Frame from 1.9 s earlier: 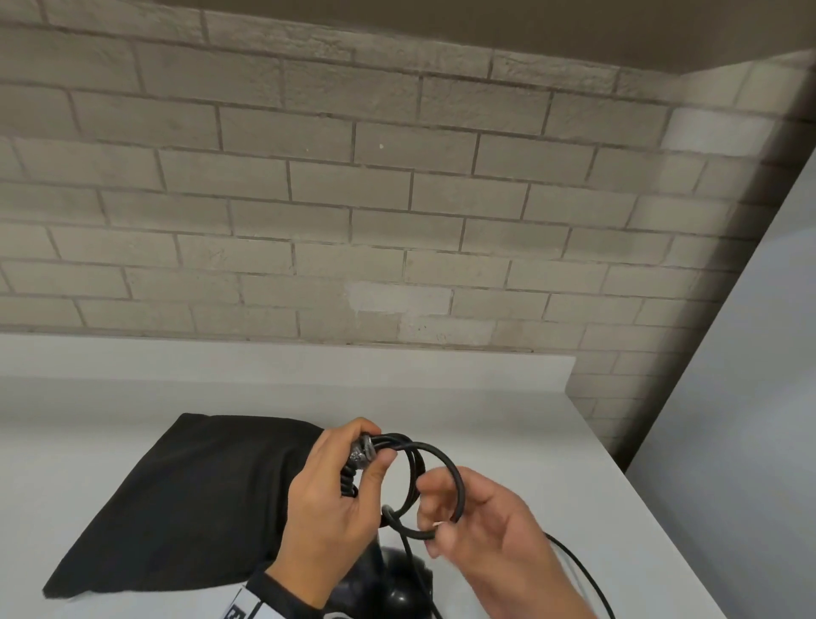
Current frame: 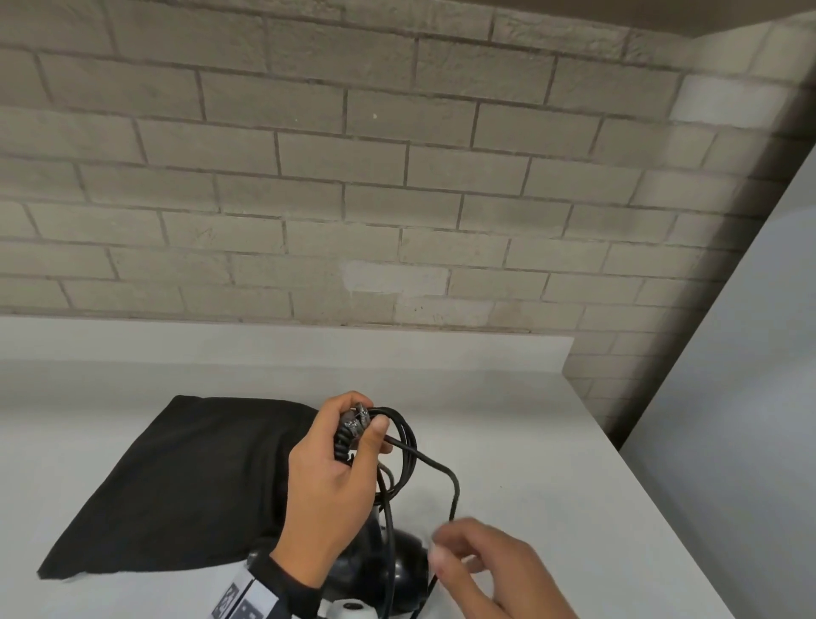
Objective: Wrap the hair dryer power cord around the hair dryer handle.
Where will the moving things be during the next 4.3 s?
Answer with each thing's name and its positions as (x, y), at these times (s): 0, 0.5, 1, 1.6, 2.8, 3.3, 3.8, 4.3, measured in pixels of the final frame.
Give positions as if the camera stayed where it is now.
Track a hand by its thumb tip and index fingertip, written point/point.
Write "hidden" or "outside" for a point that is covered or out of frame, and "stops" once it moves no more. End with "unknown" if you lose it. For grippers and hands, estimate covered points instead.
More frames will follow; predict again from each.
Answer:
black hair dryer with power cord: (370, 542) (357, 540) (361, 542) (372, 552) (372, 557) (376, 572) (369, 569) (375, 562)
left hand: (381, 423)/(376, 409) (346, 405)/(361, 410) (353, 406)/(365, 402) (363, 426)/(375, 417) (373, 439)/(370, 420) (410, 469)/(394, 462) (368, 462)/(371, 442) (370, 445)/(380, 446)
right hand: (424, 554)/(421, 573) (460, 607)/outside unknown

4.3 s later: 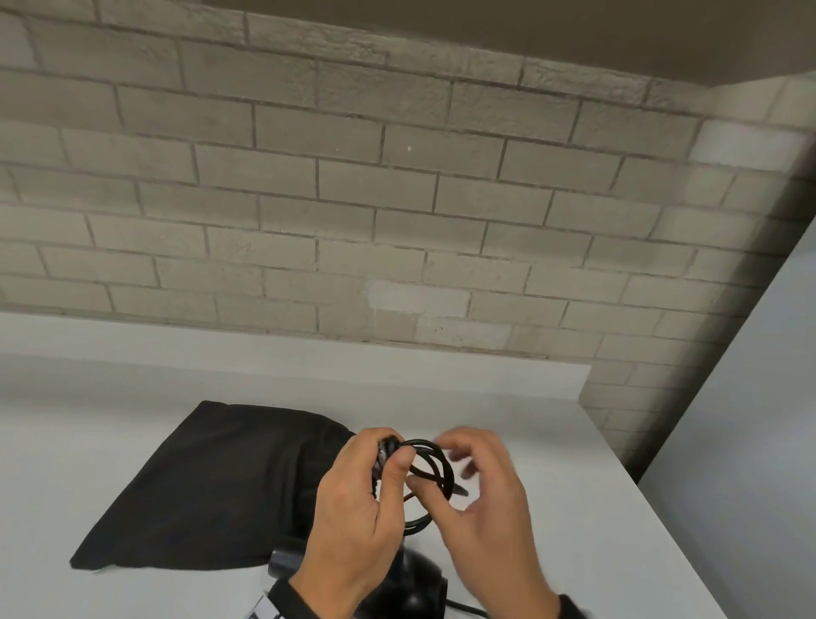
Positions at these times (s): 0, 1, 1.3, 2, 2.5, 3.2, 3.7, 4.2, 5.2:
black hair dryer with power cord: (405, 564) (398, 552) (393, 542) (390, 530) (389, 521) (403, 521) (397, 523) (399, 529) (392, 532)
left hand: (406, 450)/(411, 454) (417, 447)/(414, 418) (404, 439)/(403, 420) (396, 426)/(395, 412) (388, 417)/(387, 404) (404, 414)/(400, 400) (400, 420)/(397, 403) (403, 419)/(397, 403) (389, 424)/(384, 407)
right hand: (411, 482)/(427, 456) (430, 453)/(420, 470) (418, 496)/(410, 474) (470, 452)/(438, 462) (424, 511)/(424, 504) (438, 507)/(449, 507) unknown

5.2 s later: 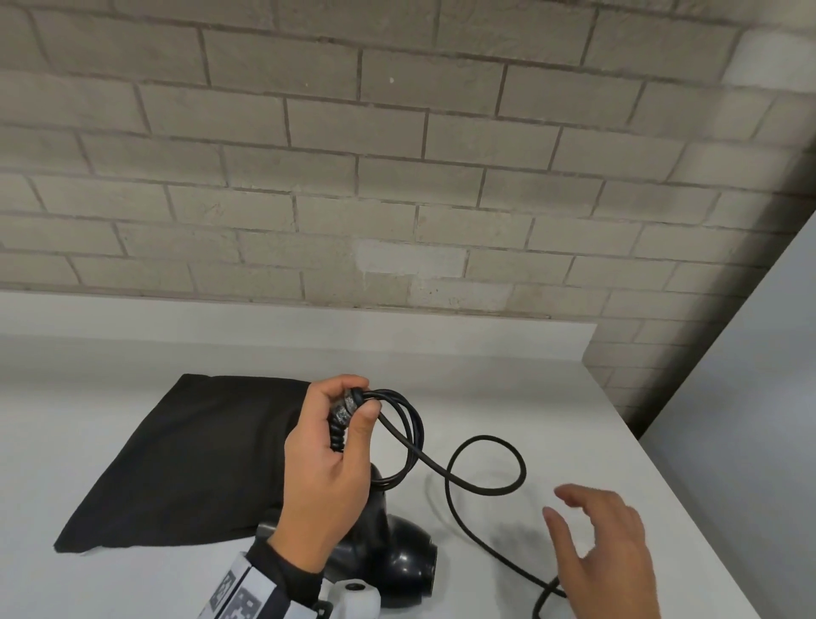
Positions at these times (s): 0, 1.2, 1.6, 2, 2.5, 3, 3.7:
black hair dryer with power cord: (376, 530) (398, 557) (383, 552) (381, 551) (392, 556) (381, 551) (379, 543)
left hand: (370, 407)/(365, 388) (427, 451)/(416, 433) (387, 437)/(387, 420) (404, 426)/(404, 414) (396, 418)/(391, 405) (399, 416)/(403, 397) (383, 403)/(386, 386)
right hand: (547, 509)/(550, 498) (421, 375)/(416, 370) (429, 441)/(412, 457) (409, 485)/(412, 475) (396, 470)/(394, 448) (450, 426)/(429, 455) (496, 480)/(460, 511)

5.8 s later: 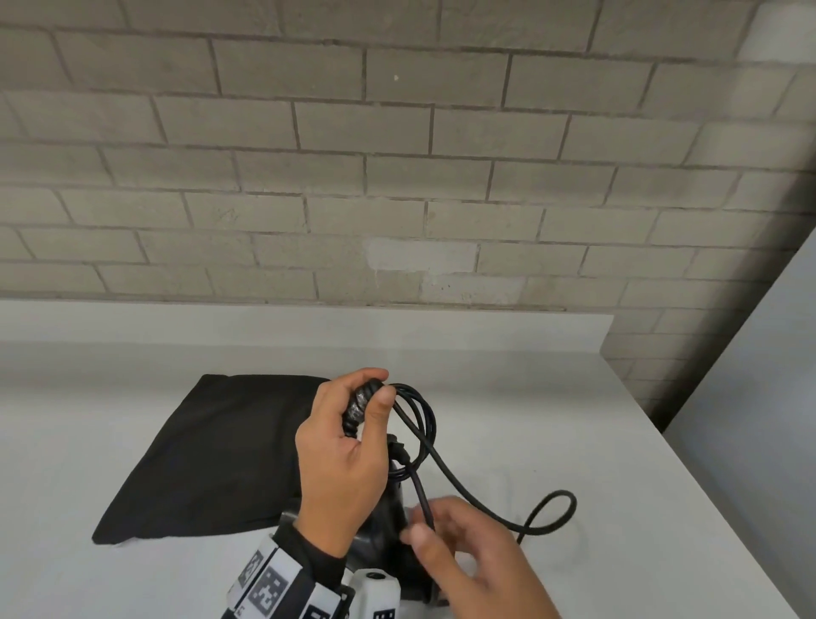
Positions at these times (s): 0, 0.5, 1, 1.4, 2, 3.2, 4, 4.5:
black hair dryer with power cord: (386, 523) (378, 511) (383, 510) (381, 512) (401, 535) (399, 530) (407, 525) (401, 517)
left hand: (382, 391)/(383, 375) (366, 394)/(367, 379) (373, 393)/(374, 377) (378, 393)/(378, 374) (433, 438)/(418, 417) (416, 406)/(402, 388) (412, 400)/(405, 368) (423, 405)/(423, 378)

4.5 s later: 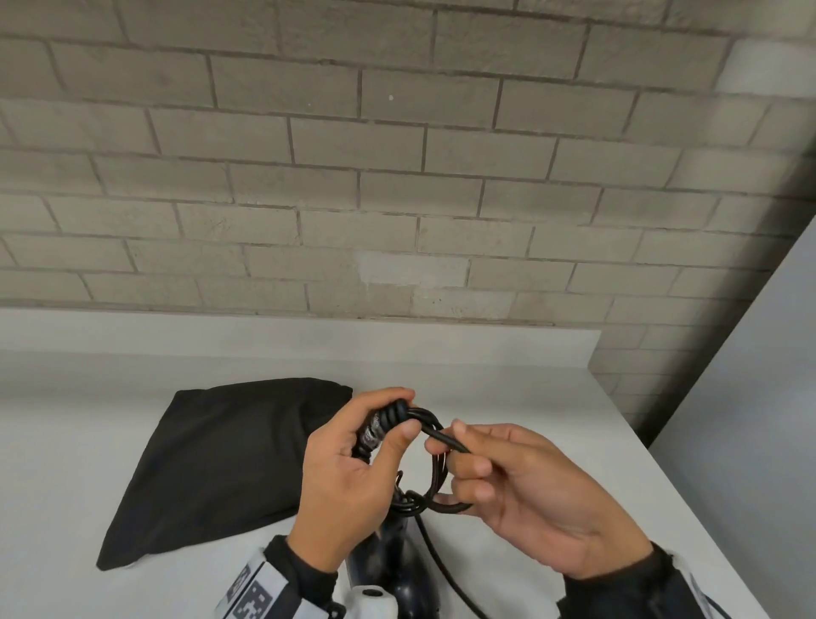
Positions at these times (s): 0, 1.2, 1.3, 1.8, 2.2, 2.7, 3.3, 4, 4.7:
black hair dryer with power cord: (389, 539) (384, 538) (383, 542) (385, 537) (408, 544) (393, 525) (413, 542) (393, 541) (391, 560)
left hand: (413, 423)/(413, 395) (390, 411)/(391, 392) (394, 411)/(393, 392) (382, 407)/(381, 387) (410, 417)/(399, 401) (381, 404)/(372, 387) (420, 425)/(416, 401) (383, 413)/(379, 395) (390, 423)/(387, 398)
right hand: (452, 421)/(426, 446) (397, 591)/(402, 542) (399, 566)/(394, 538) (587, 594)/(548, 569) (515, 527)/(539, 535) (438, 596)/(430, 595) (434, 595)/(415, 580) outside (437, 532)/(435, 498)

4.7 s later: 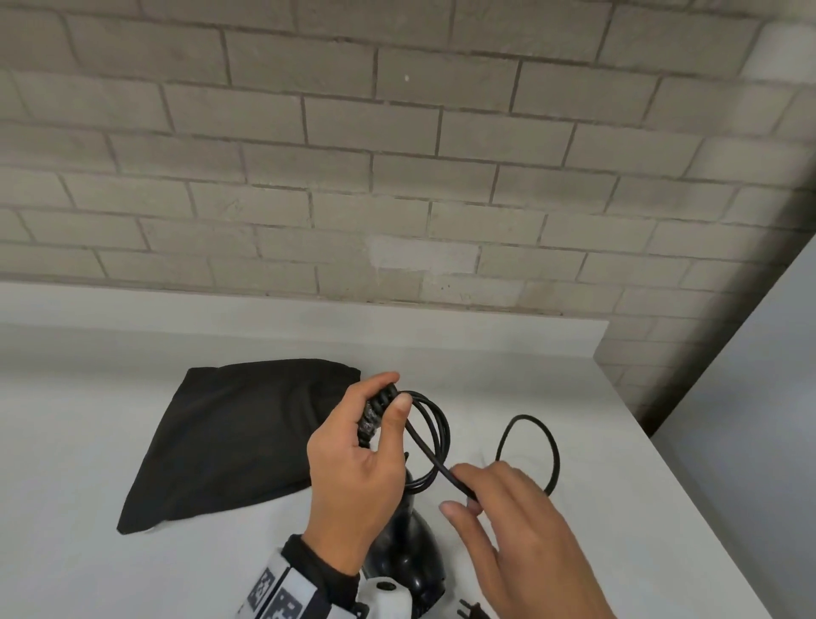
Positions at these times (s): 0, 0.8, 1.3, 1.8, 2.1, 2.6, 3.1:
black hair dryer with power cord: (403, 530) (398, 553) (401, 545) (407, 542) (398, 532) (388, 528) (387, 524)
left hand: (404, 401)/(400, 377) (429, 436)/(426, 418) (421, 416)/(416, 400) (417, 399)/(410, 390) (414, 397)/(404, 361) (399, 394)/(404, 369) (388, 392)/(384, 365)
right hand: (447, 506)/(445, 474) (448, 408)/(444, 401) (420, 478)/(423, 463) (421, 453)/(429, 424) (427, 440)/(411, 442) (423, 493)/(425, 457) (460, 487)/(439, 482)

